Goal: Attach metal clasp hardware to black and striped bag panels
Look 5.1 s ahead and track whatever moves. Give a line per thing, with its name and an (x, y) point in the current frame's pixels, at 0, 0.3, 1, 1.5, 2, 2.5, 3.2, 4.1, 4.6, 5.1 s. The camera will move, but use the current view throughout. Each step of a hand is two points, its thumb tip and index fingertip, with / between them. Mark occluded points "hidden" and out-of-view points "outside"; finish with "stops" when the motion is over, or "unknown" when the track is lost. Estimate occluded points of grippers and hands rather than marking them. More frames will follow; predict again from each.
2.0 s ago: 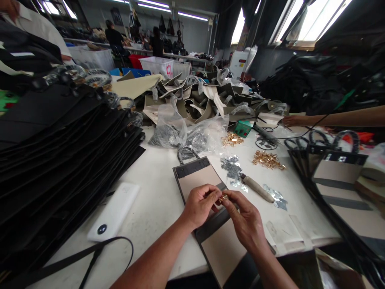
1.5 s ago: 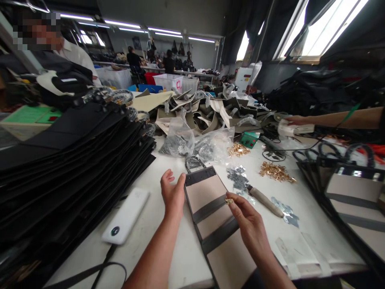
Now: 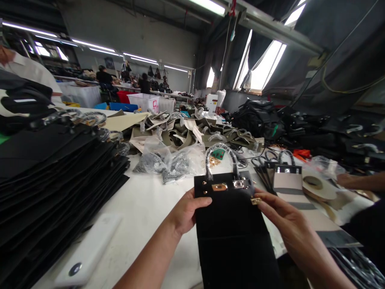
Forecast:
black and beige striped bag panel: (233, 237) (217, 235) (213, 225) (211, 223) (210, 224) (210, 227) (211, 228) (214, 230) (218, 230) (218, 227)
gold metal clasp: (256, 201) (215, 206) (215, 186) (212, 186) (213, 188) (211, 191) (209, 193) (210, 191) stops
left hand: (212, 203)/(215, 192) (205, 197)/(207, 191) (193, 187)/(206, 186) (194, 188)/(206, 186) (195, 188)/(206, 190) (193, 189)/(204, 190) (193, 188)/(206, 190) (194, 190)/(207, 193) (195, 190)/(208, 190) (196, 190)/(208, 189)
right hand: (260, 204)/(255, 198) (220, 207)/(216, 203) (217, 186)/(212, 182) (215, 188)/(209, 183) (216, 188)/(209, 185) (213, 190)/(208, 189) (210, 193)/(208, 194) (210, 193)/(207, 196) (213, 191)/(210, 190) (210, 190)/(207, 192)

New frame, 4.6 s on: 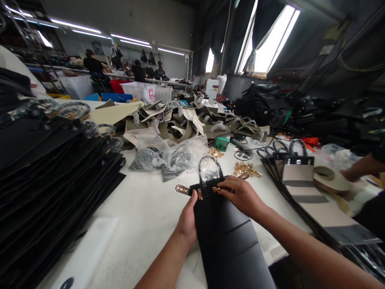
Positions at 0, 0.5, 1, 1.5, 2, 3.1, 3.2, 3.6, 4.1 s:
black and beige striped bag panel: (227, 237) (226, 232) (267, 285) outside outside (228, 287) (227, 283) (220, 269) (220, 268)
gold metal clasp: (216, 189) (214, 188) (242, 189) (270, 225) (261, 250) (222, 242) (225, 244) (220, 236) (217, 235)
left hand: (198, 190)/(213, 189) (199, 190)/(212, 187) (204, 193)/(228, 181) (219, 216)/(244, 200) (223, 231)/(253, 235) (202, 236)/(218, 239) (202, 236)/(217, 238) (200, 231)/(216, 236) (199, 230)/(214, 234)
right hand: (219, 190)/(215, 189) (215, 189)/(212, 191) (278, 218)/(269, 197) (285, 239)/(271, 211) (274, 255)/(257, 225) (257, 244)/(266, 254) (253, 249)/(262, 254) (226, 244)/(221, 231) (221, 236)/(218, 238)

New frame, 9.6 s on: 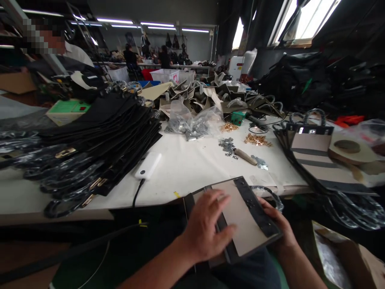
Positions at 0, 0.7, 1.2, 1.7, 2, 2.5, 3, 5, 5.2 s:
black and beige striped bag panel: (226, 223) (197, 240) (202, 232) (198, 223) (200, 222) (199, 221) (197, 213) (193, 207) (191, 208)
left hand: (234, 228)/(230, 198) (181, 212)/(177, 200) (220, 203)/(220, 194) (223, 191)/(224, 185) (223, 188)/(224, 182) (224, 187)/(224, 182) (224, 187)/(222, 182) (226, 202)/(222, 183) (226, 201)/(222, 185)
right hand: (264, 208)/(253, 199) (247, 214)/(239, 203) (243, 208)/(237, 200) (243, 203)/(240, 199) (251, 196)/(251, 194) (229, 181)/(228, 180) (228, 181)/(228, 181) (233, 192)/(225, 186) (230, 191)/(226, 186)

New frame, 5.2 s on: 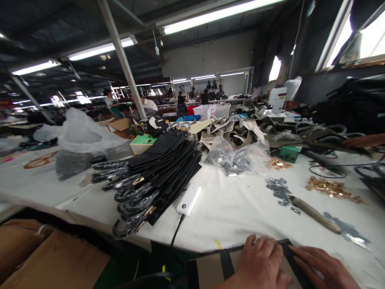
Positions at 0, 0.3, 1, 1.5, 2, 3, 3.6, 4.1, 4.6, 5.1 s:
black and beige striped bag panel: (238, 269) (250, 276) (257, 272) (257, 275) (253, 281) outside (273, 269) (282, 248) (272, 254) (253, 278)
hand tool with wrapped gray handle: (315, 214) (315, 214) (316, 194) (312, 197) (328, 204) stops
left hand: (296, 284)/(285, 251) (288, 266)/(285, 243) (285, 263)/(285, 241) (285, 262)/(285, 241) (288, 265)/(285, 242) (281, 257)/(284, 249) (279, 250)/(286, 240) (279, 244)/(281, 236) (280, 247)/(284, 236) (282, 253)/(285, 240)
right hand: (298, 263)/(288, 251) (305, 234)/(300, 229) (312, 197)/(315, 195) (308, 200)/(311, 194) (301, 215)/(296, 212) (301, 216)/(299, 213) (299, 213)/(293, 211) (319, 182)/(316, 184) (298, 190)/(295, 188) (296, 192)/(299, 195)

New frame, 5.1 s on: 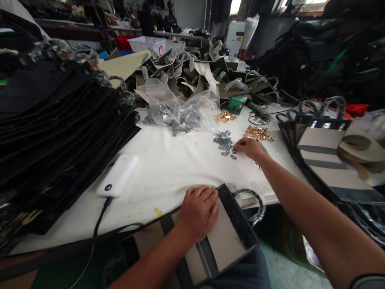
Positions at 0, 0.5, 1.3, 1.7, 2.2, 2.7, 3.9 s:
black and beige striped bag panel: (189, 239) (187, 248) (187, 253) (185, 249) (189, 239) (187, 246) (186, 253)
silver slotted backing washer: (235, 150) (238, 209) (233, 218) (231, 215) (231, 215) (231, 218) (231, 220)
small silver cover strip: hidden hidden hidden hidden hidden (243, 177) (219, 191)
right hand: (235, 145)/(237, 147) (238, 206)/(237, 207) (234, 212)/(233, 213) (238, 217)/(234, 210) (257, 163)/(257, 161) (241, 176)/(244, 171) (220, 195)/(220, 195)

